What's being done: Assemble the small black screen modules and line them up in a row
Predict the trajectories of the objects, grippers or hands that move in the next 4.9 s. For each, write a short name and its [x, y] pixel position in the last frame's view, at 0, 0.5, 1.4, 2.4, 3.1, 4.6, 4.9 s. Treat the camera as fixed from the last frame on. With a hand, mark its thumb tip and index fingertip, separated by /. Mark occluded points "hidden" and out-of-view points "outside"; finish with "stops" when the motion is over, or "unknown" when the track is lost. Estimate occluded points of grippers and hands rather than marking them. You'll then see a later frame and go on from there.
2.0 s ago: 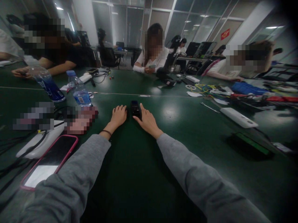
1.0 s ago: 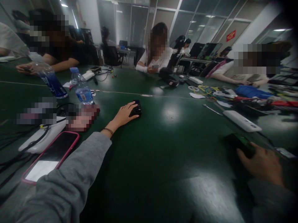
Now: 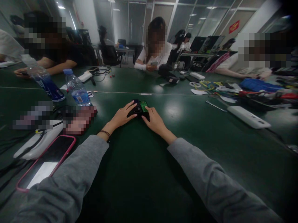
right hand: [143, 116]/[145, 107] [146, 116]/[147, 107] [149, 113]/[154, 104] [146, 115]/[146, 106] [149, 114]/[149, 106] [144, 118]/[144, 107] [145, 117]/[144, 106]

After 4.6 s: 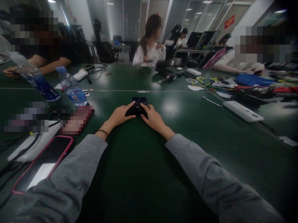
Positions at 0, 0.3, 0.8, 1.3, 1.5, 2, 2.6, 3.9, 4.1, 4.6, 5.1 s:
black plastic module cover: [136, 107] [136, 106] [135, 106] [135, 106] [135, 106] [135, 106] [135, 105] [134, 99] [125, 95] [125, 104] [125, 104]
black plastic module cover: [143, 106] [144, 106] [144, 105] [144, 106] [145, 105] [145, 105] [147, 105] [150, 101] [159, 96] [157, 102] [157, 104]
left hand: [135, 116]/[134, 101] [135, 116]/[134, 101] [135, 115]/[134, 101] [135, 115]/[134, 101] [135, 115]/[134, 102] [135, 115]/[133, 101] [134, 114]/[133, 101] [140, 107]/[130, 91] [131, 104]/[121, 89] [130, 109]/[123, 97] [131, 105]/[127, 100]
right hand: [142, 115]/[141, 104] [143, 115]/[141, 104] [142, 115]/[142, 104] [142, 114]/[141, 104] [143, 114]/[142, 104] [143, 113]/[143, 104] [144, 113]/[145, 104] [146, 109]/[149, 96] [153, 105]/[159, 92] [154, 108]/[157, 99] [154, 106]/[157, 100]

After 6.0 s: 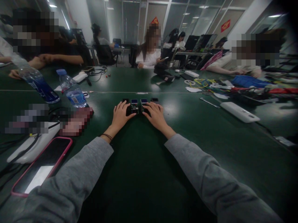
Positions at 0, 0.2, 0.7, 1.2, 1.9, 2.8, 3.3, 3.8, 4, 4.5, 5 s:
left hand: [135, 113]/[131, 104] [135, 114]/[132, 104] [134, 113]/[136, 107] [134, 112]/[129, 100] [130, 115]/[129, 101] [130, 115]/[129, 102] [123, 103]/[122, 97] [120, 111]/[120, 106] stops
right hand: [145, 111]/[143, 107] [144, 111]/[144, 107] [144, 112]/[144, 107] [144, 111]/[144, 108] [137, 117]/[133, 110] [137, 118]/[133, 110] [152, 106]/[150, 102] [144, 113]/[142, 105] stops

